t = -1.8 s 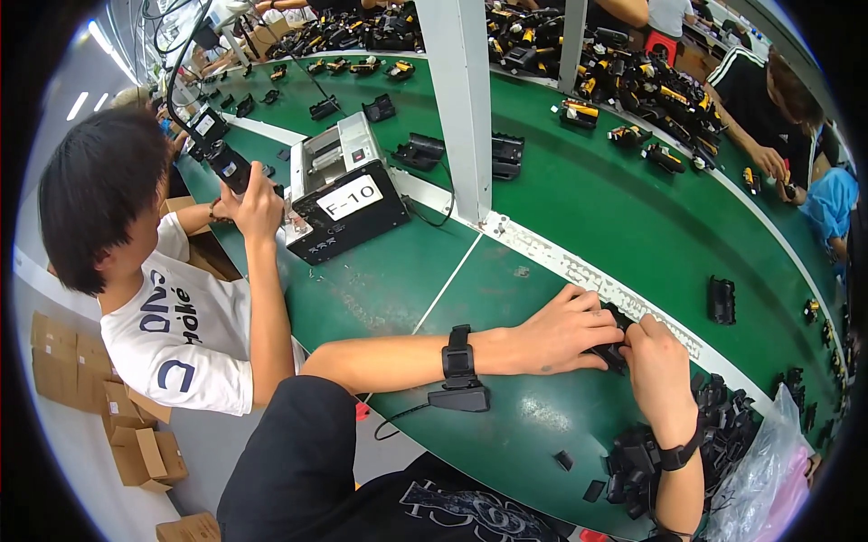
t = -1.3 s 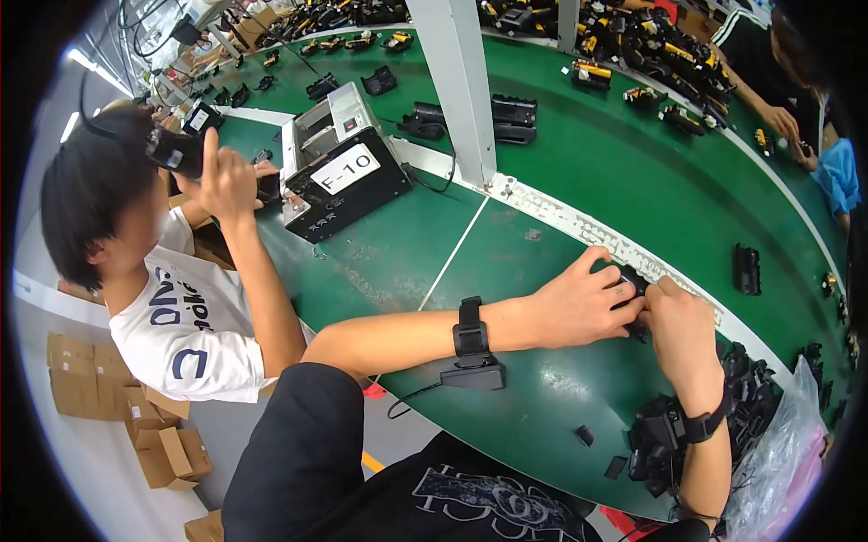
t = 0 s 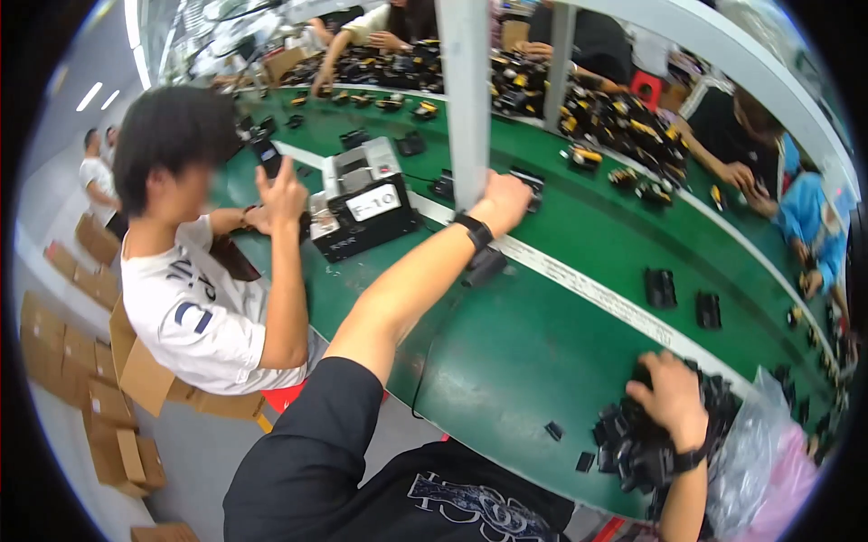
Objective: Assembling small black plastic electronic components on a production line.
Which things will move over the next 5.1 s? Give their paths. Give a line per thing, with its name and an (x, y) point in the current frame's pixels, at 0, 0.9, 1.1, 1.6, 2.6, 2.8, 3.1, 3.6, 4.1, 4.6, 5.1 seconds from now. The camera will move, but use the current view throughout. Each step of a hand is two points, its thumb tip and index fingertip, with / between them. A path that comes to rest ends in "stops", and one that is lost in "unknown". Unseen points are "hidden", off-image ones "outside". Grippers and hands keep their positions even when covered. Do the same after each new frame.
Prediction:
black plastic housing: (526, 190) (570, 245) (571, 247) (578, 247) (604, 322) (599, 316) (598, 325) (602, 326) (699, 309) stops
black plastic housing: (445, 184) (445, 184) (445, 184) (445, 184) (445, 184) (445, 184) (445, 184) (445, 184) (538, 220) (563, 292) (564, 260)
left hand: (524, 207)/(526, 203) (538, 260)/(560, 233) (528, 269)/(541, 250) (513, 282)/(537, 264) (581, 339)/(591, 322) (574, 343)/(594, 316) (575, 348)/(593, 325) (586, 349)/(604, 328) (528, 236)/(534, 232) (571, 308)/(584, 308) (593, 321)/(595, 300)
right hand: (639, 389)/(652, 364) (645, 388)/(653, 383) (643, 386)/(652, 381) (621, 370)/(628, 357) (629, 340)/(637, 336) (616, 338)/(623, 331) (614, 335)/(620, 330) (613, 336)/(618, 329) (672, 342)/(680, 313) (673, 388)/(676, 374) (653, 358)/(654, 350)

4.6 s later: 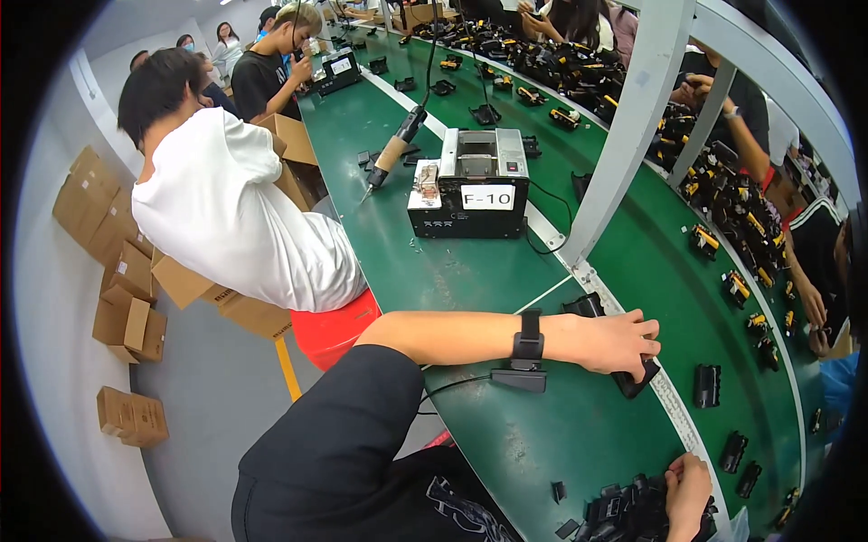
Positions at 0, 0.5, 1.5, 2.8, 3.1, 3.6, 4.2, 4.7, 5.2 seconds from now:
black plastic housing: (635, 375) (645, 345) (650, 403) (654, 416) (683, 403) (732, 384) stops
black plastic housing: (529, 146) (529, 146) (529, 146) (529, 146) (529, 146) (631, 231) (669, 370) (656, 411) (657, 410)
left hand: (621, 370)/(632, 375) (634, 390)/(645, 371) (604, 412)/(638, 395) (605, 415)/(634, 398) (630, 328)/(649, 316) (612, 242)/(624, 234) (643, 374)/(652, 368) (621, 426)/(630, 409) (619, 430)/(627, 415)
right hand: (670, 481)/(679, 470) (669, 448)/(674, 442) (655, 440)/(664, 438) (633, 408)/(637, 402) (657, 403)/(669, 403) (675, 466)/(690, 455) (674, 475)/(681, 469) (669, 463)/(678, 459) (655, 448)/(659, 440)

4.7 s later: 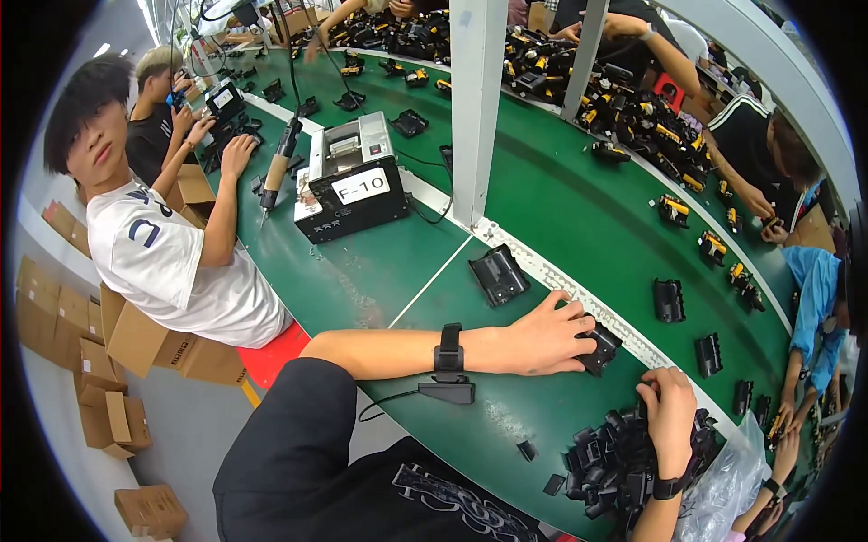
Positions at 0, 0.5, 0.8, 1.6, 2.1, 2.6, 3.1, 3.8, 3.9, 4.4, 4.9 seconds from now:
black plastic housing: (595, 347) (595, 343) (594, 341) (620, 347) (621, 349) (620, 348) (617, 345) (657, 316) stops
black plastic housing: (410, 123) (410, 123) (410, 123) (410, 123) (410, 123) (410, 123) (410, 123) (523, 189) (527, 190) (609, 279) (601, 335)
left hand: (576, 368)/(579, 349) (576, 373)/(578, 355) (576, 373)/(579, 356) (571, 373)/(594, 345) (567, 373)/(596, 344) (569, 373)/(597, 345) (566, 375)/(595, 353) (518, 227)/(525, 208) (513, 223)/(522, 208) (561, 288)/(587, 278) (554, 354)/(568, 341)
right hand: (643, 390)/(650, 384) (621, 379)/(623, 371) (626, 388)/(631, 374) (624, 362)/(630, 359) (632, 374)/(639, 369) (602, 363)/(614, 359) (596, 367)/(607, 364) (660, 353)/(671, 340) (658, 371)/(671, 356) (645, 408)/(653, 399) (627, 376)/(633, 374)

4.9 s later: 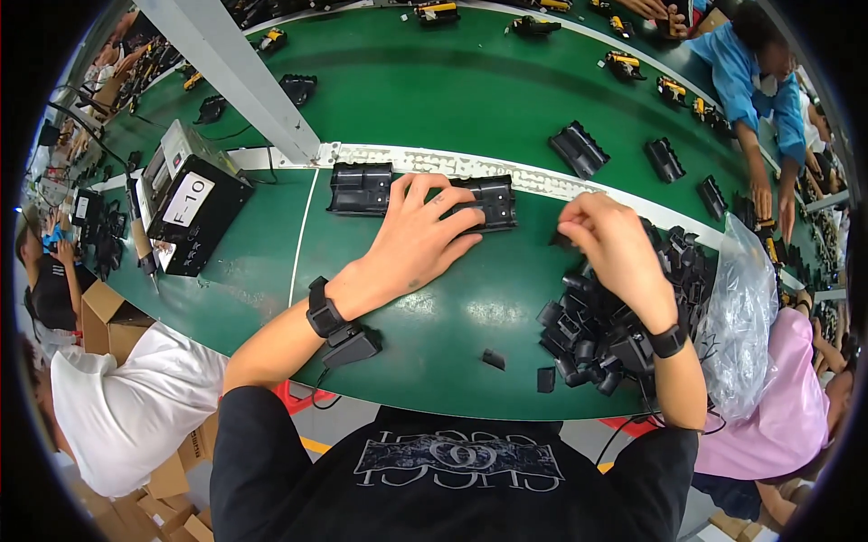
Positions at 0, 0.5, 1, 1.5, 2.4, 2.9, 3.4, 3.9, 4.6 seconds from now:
black plastic housing: (483, 203) (483, 212) (462, 201) (444, 221) (471, 213) (459, 193) (470, 214) (546, 158) (597, 162)
black plastic housing: (296, 89) (296, 89) (296, 89) (296, 89) (296, 89) (296, 89) (296, 89) (296, 89) (515, 171)
left hand: (471, 240)/(477, 220) (471, 247)/(487, 207) (476, 248)/(490, 207) (485, 251)/(498, 204) (488, 255)/(496, 226) (488, 260)/(501, 224) (494, 252)/(500, 213) (428, 129)/(441, 105) (471, 192)/(490, 147)
right hand: (568, 227)/(573, 222) (559, 275)/(535, 246) (549, 295)/(549, 261) (556, 245)/(555, 233) (515, 227)/(522, 219) (521, 230)/(524, 219) (526, 230)/(532, 217) (551, 178)/(561, 175) (608, 228)/(605, 200)

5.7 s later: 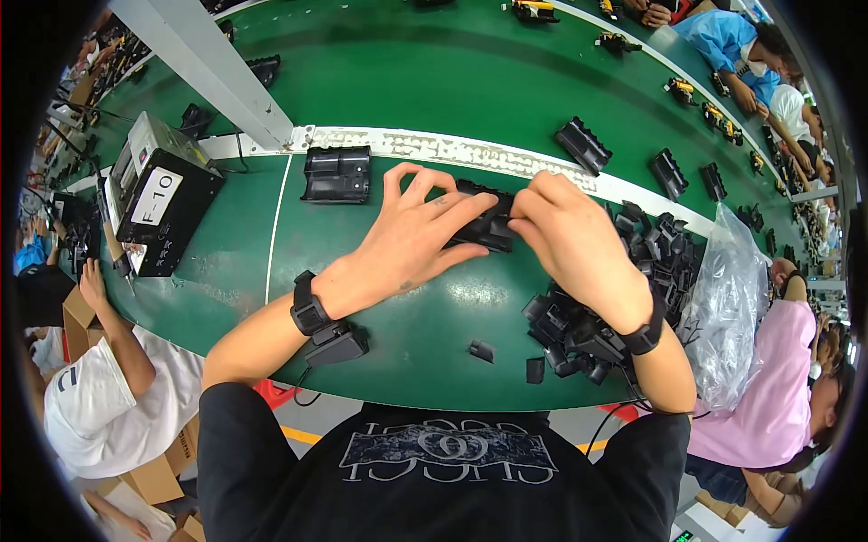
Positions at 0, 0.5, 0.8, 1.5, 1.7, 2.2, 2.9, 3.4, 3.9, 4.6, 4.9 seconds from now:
black plastic housing: (336, 175) (336, 175) (336, 175) (336, 175) (336, 175) (336, 175) (336, 175) (336, 175) (336, 175) (341, 180) (391, 181)
black plastic housing: (481, 217) (468, 203) (461, 230) (635, 164) stops
black plastic housing: (262, 70) (262, 70) (262, 70) (315, 99) (340, 114) (442, 182) (435, 204) (458, 206) (398, 189) (461, 105) (461, 105)
small black plastic cover: hidden hidden hidden hidden hidden (577, 216) (524, 207) (513, 197) hidden hidden hidden
left hand: (475, 256)/(490, 203) (478, 254)/(487, 217) (492, 250)/(492, 219) (325, 76)/(325, 72) (355, 73)/(362, 58) (491, 240)/(506, 213) (469, 241)/(476, 194) (464, 246)/(471, 204) (467, 244)/(483, 208) (375, 211)/(381, 152) (423, 209)/(420, 145)
right hand: (520, 223)/(527, 213) (508, 221)/(509, 211) (518, 225)/(524, 216) (619, 237)/(629, 215) (614, 235)/(620, 217) (574, 220)/(581, 210) (544, 210)/(531, 177) (530, 197)/(536, 189) (504, 214)/(506, 204) (599, 181)/(605, 161) (612, 221)/(621, 212)

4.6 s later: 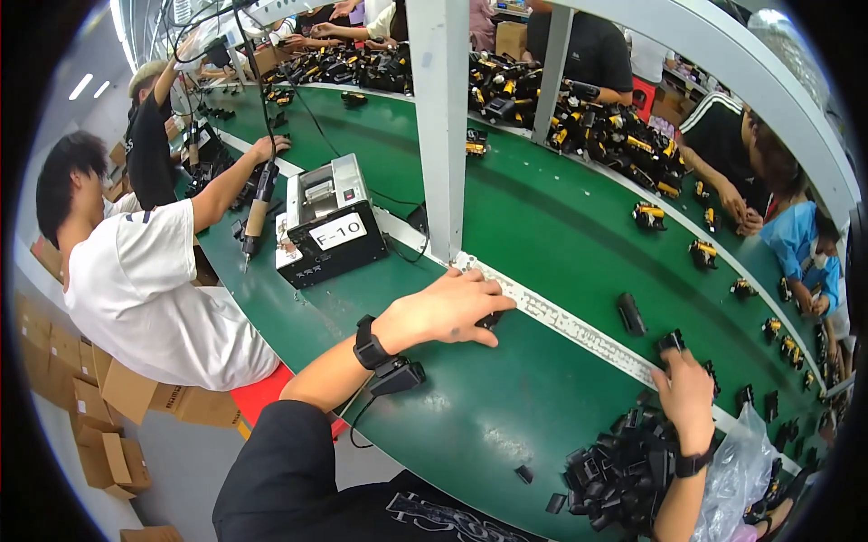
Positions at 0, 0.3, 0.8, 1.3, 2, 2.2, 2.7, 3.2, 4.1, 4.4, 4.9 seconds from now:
black plastic housing: (481, 309) (519, 328) (534, 344) (541, 355) (540, 353) (539, 362) (545, 350) (541, 355) (627, 316) stops
black plastic housing: hidden hidden hidden hidden (471, 227) (471, 227) (471, 227) (471, 227) (488, 241) (547, 313) (552, 356)
small black plastic cover: hidden hidden hidden hidden hidden (610, 402) (570, 368) hidden hidden hidden hidden
small black plastic cover: hidden hidden hidden hidden hidden hidden hidden hidden hidden (641, 391) (615, 381)
left hand: (489, 342)/(512, 300) (527, 356)/(546, 310) (527, 372)/(537, 348) (535, 385)/(544, 365) (537, 383)/(544, 363) (537, 389)/(544, 369) (530, 381)/(552, 341) (532, 390)/(544, 358) (472, 245)/(490, 230) (526, 325)/(546, 310) (535, 371)/(553, 346)
right hand: (656, 374)/(666, 359) (655, 409)/(665, 403) (636, 417)/(648, 412) (625, 425)/(638, 417) (619, 420)/(631, 409) (616, 403)/(623, 401) (581, 371)/(588, 366) (556, 368)/(564, 364) (632, 328)/(638, 326) (639, 398)/(646, 383) (620, 382)/(627, 377)

